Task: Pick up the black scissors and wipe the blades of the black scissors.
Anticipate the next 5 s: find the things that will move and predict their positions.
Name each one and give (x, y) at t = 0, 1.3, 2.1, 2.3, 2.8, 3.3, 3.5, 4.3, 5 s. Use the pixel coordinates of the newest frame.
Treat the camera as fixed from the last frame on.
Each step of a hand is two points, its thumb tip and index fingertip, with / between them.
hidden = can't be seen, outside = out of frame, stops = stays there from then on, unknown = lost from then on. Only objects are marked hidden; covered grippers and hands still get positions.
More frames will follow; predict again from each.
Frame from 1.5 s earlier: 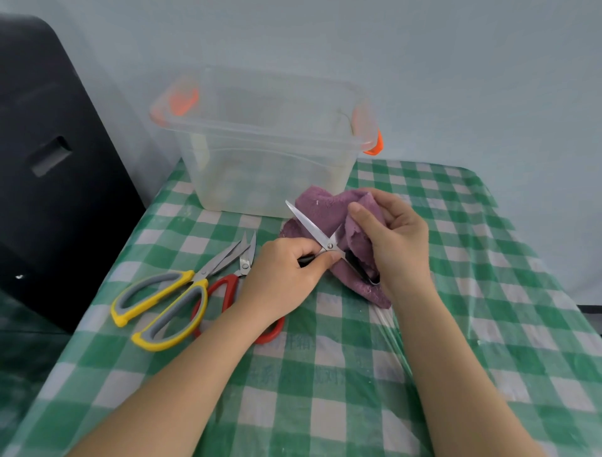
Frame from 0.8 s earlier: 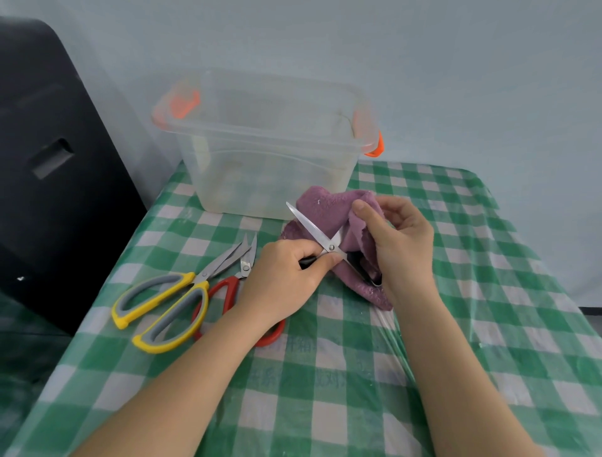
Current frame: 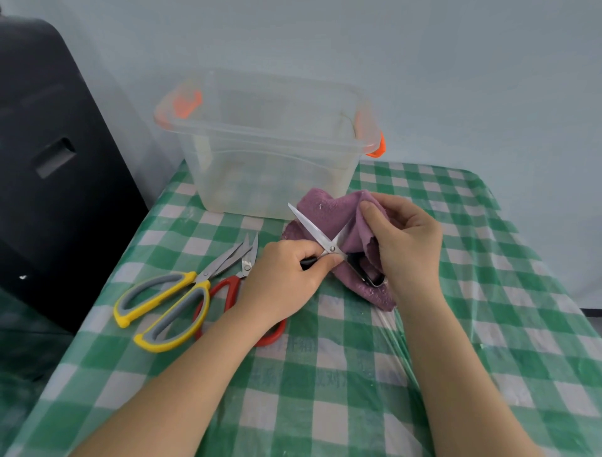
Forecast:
left hand: (343, 253)/(338, 272) (346, 257)/(336, 276) (341, 250)/(331, 270) (343, 253)/(330, 272) (341, 252)/(330, 275) (340, 247)/(324, 268) (340, 247)/(324, 267) (342, 246)/(330, 268) (340, 248)/(326, 271)
right hand: (364, 204)/(364, 193) (376, 206)/(372, 208) (367, 207)/(364, 197) (360, 208)/(367, 194) (356, 211)/(370, 191) (373, 205)/(386, 195) (379, 198)/(382, 197) (372, 206)/(372, 202) (356, 208)/(353, 203)

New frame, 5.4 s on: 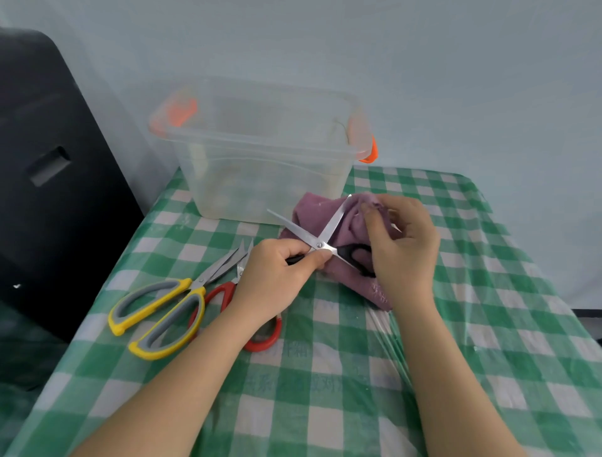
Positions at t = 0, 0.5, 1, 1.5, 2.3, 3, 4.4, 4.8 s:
black-handled scissors: (320, 245) (311, 242) (317, 245) (324, 251) (322, 248) (321, 235) (285, 205) (289, 204)
purple cloth: (345, 242) (327, 252) (335, 252) (342, 247) (343, 248) (345, 265) (356, 258) (343, 261)
left hand: (328, 247)/(325, 267) (322, 245)/(307, 273) (327, 249)/(309, 272) (333, 255)/(325, 273) (332, 253)/(327, 272) (330, 244)/(298, 246) (284, 210)/(280, 208) (294, 210)/(288, 213)
right hand: (368, 206)/(365, 200) (323, 241)/(313, 231) (344, 223)/(336, 215) (379, 210)/(369, 202) (379, 206)/(368, 202) (369, 215)/(358, 220) (398, 207)/(391, 210) (353, 218)/(347, 214)

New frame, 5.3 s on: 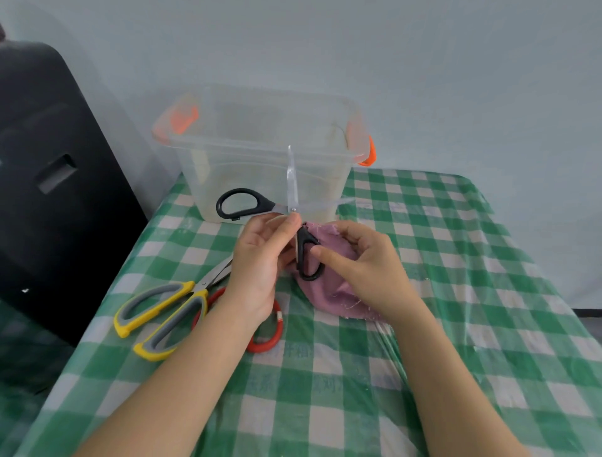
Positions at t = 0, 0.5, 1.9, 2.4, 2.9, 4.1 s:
black-handled scissors: (293, 211) (319, 220) (322, 243) (317, 240) (323, 240) (323, 243)
purple cloth: (337, 271) (348, 266) (338, 265) (331, 262) stops
left hand: (300, 218)/(292, 217) (309, 227)/(309, 226) (329, 247)/(328, 256) (327, 243)/(326, 259) (331, 241)/(328, 262) (329, 248)/(331, 258)
right hand: (314, 247)/(312, 232) (361, 230)/(349, 219) (345, 228)/(348, 241) (326, 241)/(324, 235) (344, 223)/(342, 229) (331, 243)/(335, 245)

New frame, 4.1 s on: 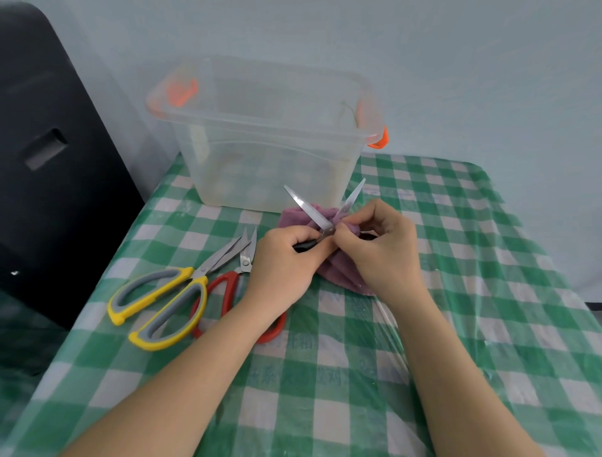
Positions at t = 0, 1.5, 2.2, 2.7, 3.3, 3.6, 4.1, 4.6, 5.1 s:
right hand: (339, 229)/(343, 231) (337, 230)/(330, 226) (339, 217)/(335, 215) (335, 227)/(333, 222) (338, 225)/(330, 223) (335, 218)/(334, 213) (327, 218)/(336, 216) (346, 211)/(353, 220) (336, 218)/(344, 222)

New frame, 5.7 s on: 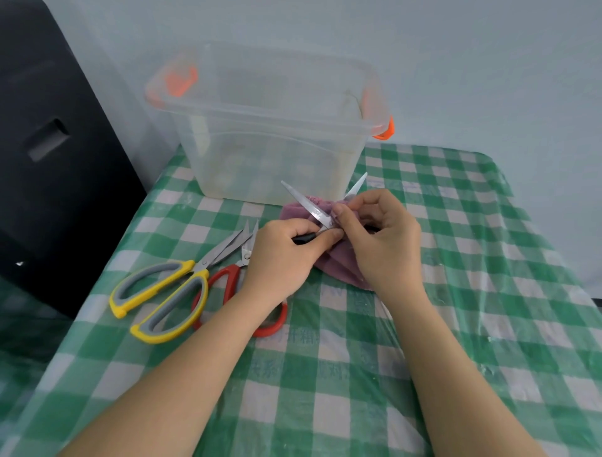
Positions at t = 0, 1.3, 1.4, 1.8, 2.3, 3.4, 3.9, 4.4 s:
right hand: (337, 207)/(346, 211) (333, 208)/(348, 213) (334, 210)/(346, 212) (336, 213)/(349, 211) (351, 210)/(358, 211) (335, 207)/(351, 209) (368, 195)/(373, 205) (342, 202)/(353, 210)

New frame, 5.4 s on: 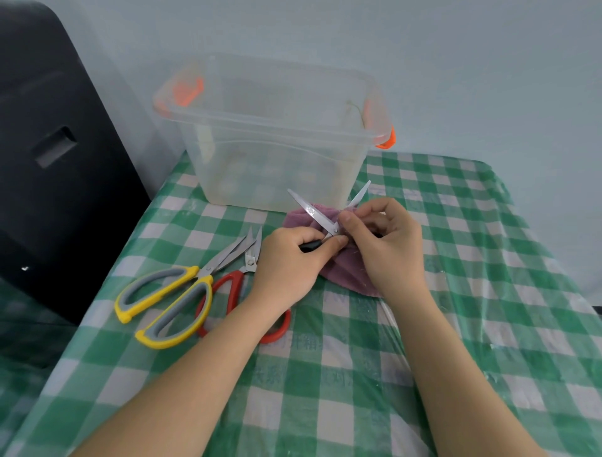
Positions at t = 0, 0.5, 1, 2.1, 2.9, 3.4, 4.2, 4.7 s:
right hand: (343, 212)/(355, 217) (342, 216)/(354, 218) (340, 218)/(353, 220) (342, 215)/(352, 221) (350, 207)/(360, 222) (342, 214)/(355, 220) (358, 202)/(362, 217) (351, 203)/(364, 216)

